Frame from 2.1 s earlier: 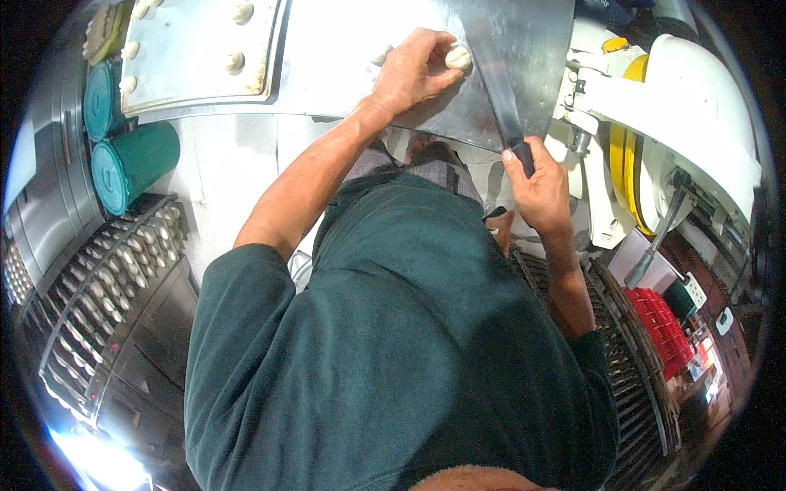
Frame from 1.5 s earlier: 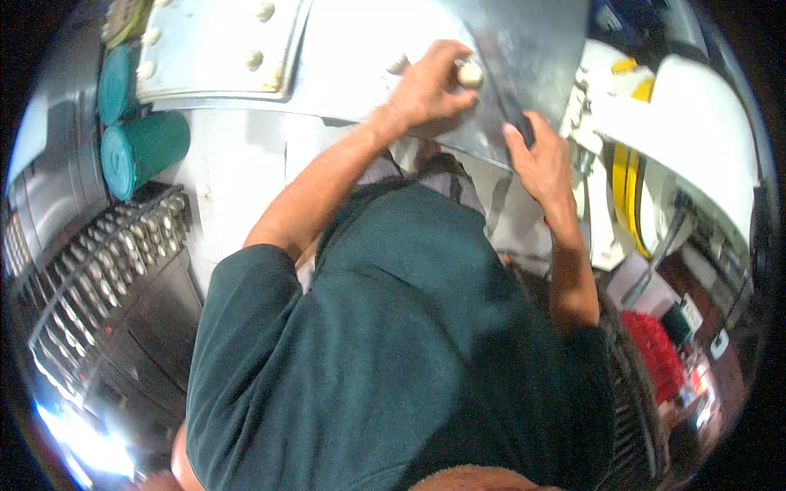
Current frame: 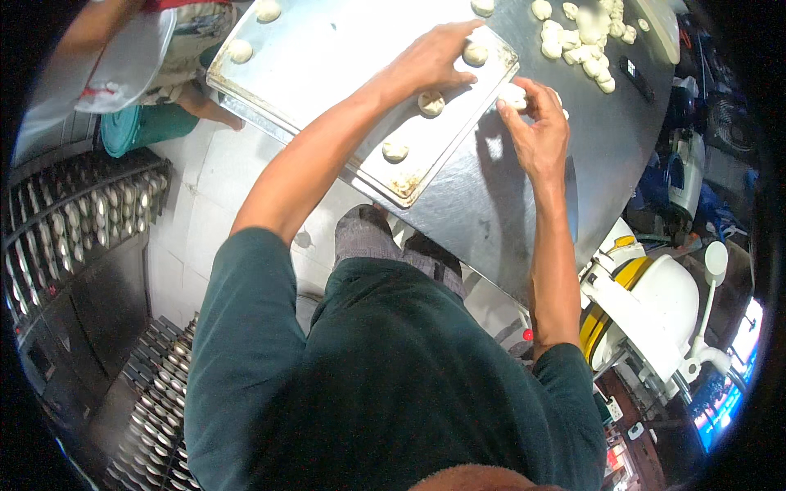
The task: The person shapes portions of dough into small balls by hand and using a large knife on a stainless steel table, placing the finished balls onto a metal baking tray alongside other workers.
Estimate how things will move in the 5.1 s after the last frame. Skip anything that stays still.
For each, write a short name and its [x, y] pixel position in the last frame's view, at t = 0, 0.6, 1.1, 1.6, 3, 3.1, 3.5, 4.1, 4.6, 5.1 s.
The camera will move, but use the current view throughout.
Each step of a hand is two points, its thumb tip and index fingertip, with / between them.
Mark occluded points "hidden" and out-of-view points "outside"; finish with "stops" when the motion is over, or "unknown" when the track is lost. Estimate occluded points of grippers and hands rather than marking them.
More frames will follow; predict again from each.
dough ball: [512, 97] [533, 141] [544, 168] hidden hidden hidden hidden hidden hidden hidden
left hand: [474, 78]/[479, 26] [446, 118]/[448, 70] [540, 121]/[543, 113] [491, 199]/[497, 192] [513, 193]/[517, 180] [500, 205]/[505, 191] [516, 189]/[520, 174] [509, 197]/[515, 182] stops
right hand: [500, 103]/[514, 81] [503, 64]/[523, 43] [533, 170]/[547, 162] [502, 219]/[506, 212] [522, 212]/[525, 205] [512, 227]/[513, 221] [524, 211]/[526, 204] stops

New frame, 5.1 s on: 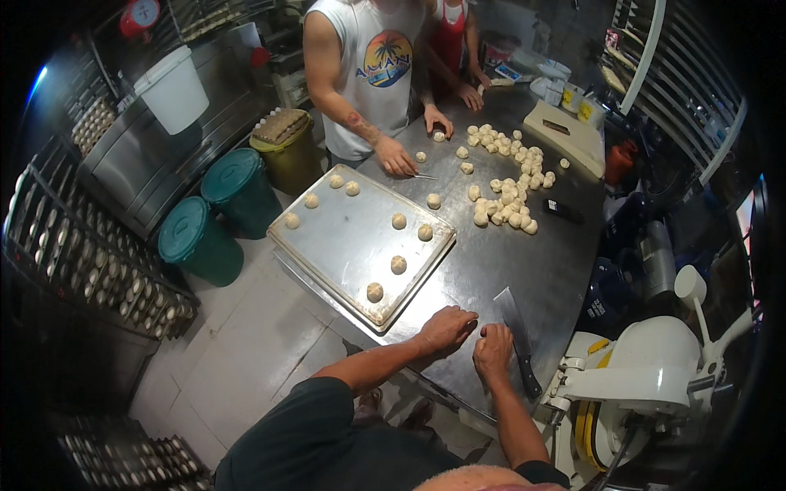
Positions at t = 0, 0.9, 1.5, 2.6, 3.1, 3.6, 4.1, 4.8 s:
large black-handled knife: [517, 341] [517, 341] [517, 341] [521, 343] [531, 342] [514, 356] [483, 360] [456, 359]
left hand: [464, 330]/[470, 318] [452, 331]/[463, 317] [455, 328]/[464, 314] [445, 354]/[459, 331] [451, 353]/[458, 329] [450, 350]/[458, 331] [452, 353]/[460, 337] [448, 349]/[446, 334]
right hand: [481, 343]/[483, 339] [490, 354]/[489, 347] [481, 339]/[481, 333] [525, 389]/[537, 366] [518, 369]/[526, 366] [489, 382]/[496, 378] [472, 384]/[479, 380] [462, 390]/[470, 390]

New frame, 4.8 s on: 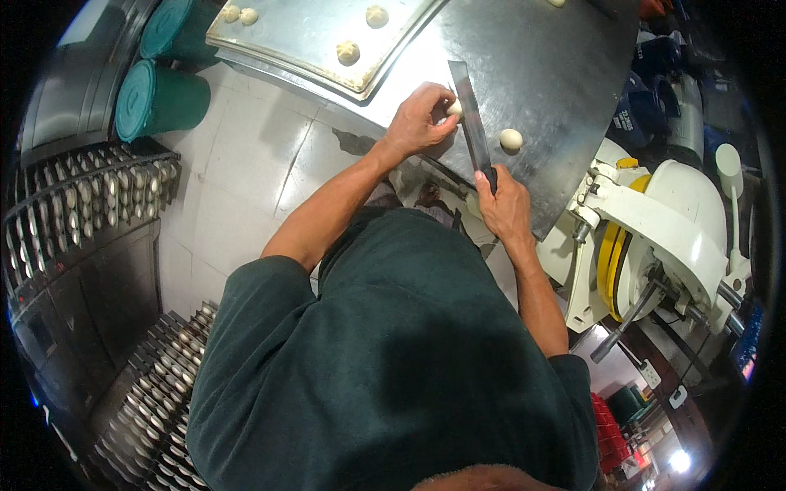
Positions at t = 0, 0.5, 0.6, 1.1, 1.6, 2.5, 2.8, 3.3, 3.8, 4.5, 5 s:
large black-handled knife: [473, 125] [466, 104] [471, 114] [474, 141] [479, 138] [463, 120] [524, 172] [509, 137] [513, 175] [510, 179] [513, 151]
left hand: [455, 119]/[451, 99] [454, 117]/[452, 97] [454, 117]/[452, 92] [453, 124]/[448, 103] [451, 124]/[449, 101] [452, 128]/[448, 110] [506, 153]/[508, 127] [501, 149]/[502, 126] [499, 153]/[500, 132] [498, 156]/[501, 134] [501, 161]/[506, 128]
right hand: [478, 174]/[487, 175] [474, 151]/[487, 162] [479, 162]/[492, 171] [480, 189]/[493, 197] [485, 186]/[497, 194] [470, 170]/[482, 177] [524, 214]/[532, 219] [519, 182]/[528, 192] [518, 225]/[525, 228] [514, 229]/[521, 235] [522, 199]/[530, 200]

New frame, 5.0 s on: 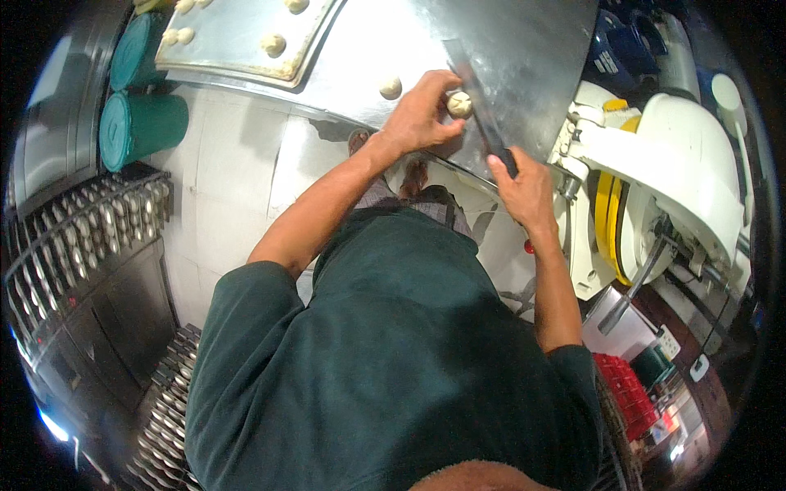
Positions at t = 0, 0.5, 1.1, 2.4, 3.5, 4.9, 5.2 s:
large black-handled knife: [480, 108] [487, 52] [487, 52] [505, 12] [518, 12] stops
dough ball: [389, 87] [297, 38] [262, 37] [244, 38] stops
dough ball: [459, 106] [396, 86] outside outside stops
clump of dough pieces: hidden hidden hidden [425, 13] outside stops
left hand: [461, 120]/[460, 82] [307, 45]/[278, 17] [265, 43]/[255, 16] [421, 22]/[415, 7] [416, 73]/[427, 43] [382, 98]/[385, 90] [430, 68]/[426, 64]
right hand: [490, 159]/[502, 159] [433, 109]/[446, 66] [271, 4]/outside [503, 18]/[514, 5] [432, 68]/[435, 50] [465, 135]/[464, 129] [456, 58]/[456, 50]

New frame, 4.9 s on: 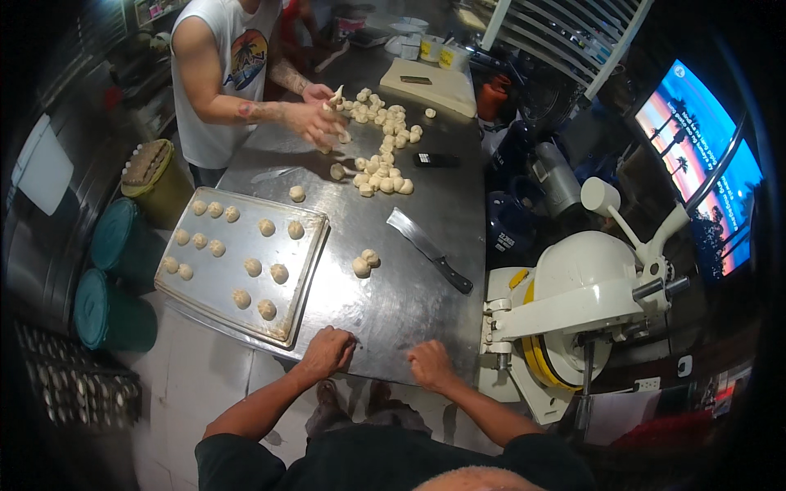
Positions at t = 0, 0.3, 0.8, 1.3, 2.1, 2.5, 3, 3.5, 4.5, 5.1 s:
large black-handled knife: [429, 250] [429, 250] [429, 250] [429, 250] [429, 250] [429, 250] [429, 250] [429, 250] [429, 250] [429, 278]
left hand: [351, 348]/[352, 341] [380, 319]/[377, 316] [380, 300]/[381, 297] [367, 306]/[370, 295] [364, 329]/[367, 315] [372, 308]/[376, 294] [363, 307]/[370, 291] [343, 314]/[350, 298] [361, 305]/[364, 288] [358, 332]/[344, 309]
right hand: [415, 360]/[414, 355] [396, 306]/[395, 299] [401, 309]/[397, 300] [413, 316]/[412, 310] [405, 339]/[403, 333] [402, 306]/[401, 296] [403, 309]/[402, 300] [405, 317]/[403, 309] [401, 307]/[400, 298] [422, 313]/[432, 307]

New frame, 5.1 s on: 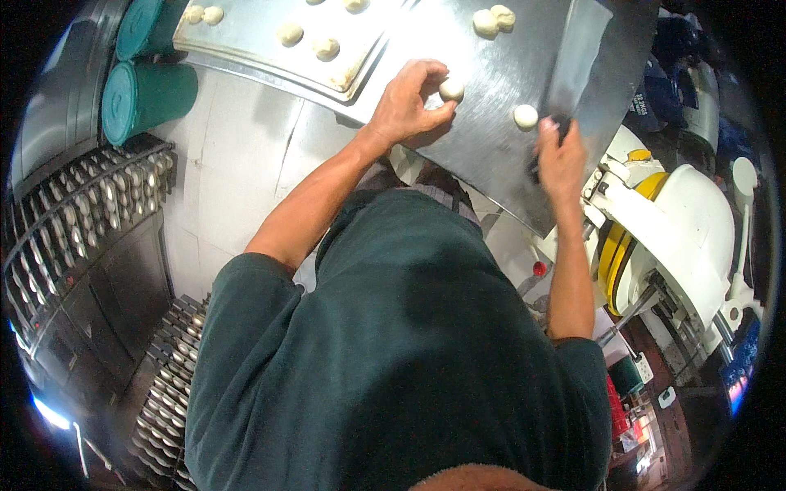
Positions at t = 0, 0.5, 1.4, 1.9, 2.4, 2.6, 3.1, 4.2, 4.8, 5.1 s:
large black-handled knife: [567, 86] [474, 109] [481, 129] [474, 104] [478, 131] [469, 106] [543, 158] [530, 139] [531, 172] [531, 144]
dough ball: [526, 117] [526, 117] [526, 117] [526, 117] [526, 117] [526, 117] [524, 116] [515, 124] stops
left hand: [452, 104]/[443, 69] [455, 99]/[450, 78] [457, 107]/[450, 79] [455, 101]/[451, 73] [456, 111]/[448, 87] [453, 110]/[448, 87] [523, 126]/[523, 104] [514, 132]/[516, 109] stops
right hand: [543, 122]/[553, 120] [481, 164]/[492, 161] [488, 183]/[498, 180] [481, 155]/[493, 158] [484, 185]/[497, 187] [477, 156]/[491, 159] [539, 202]/[546, 204] [528, 178]/[537, 182] [528, 223]/[534, 222] [532, 184]/[539, 188]

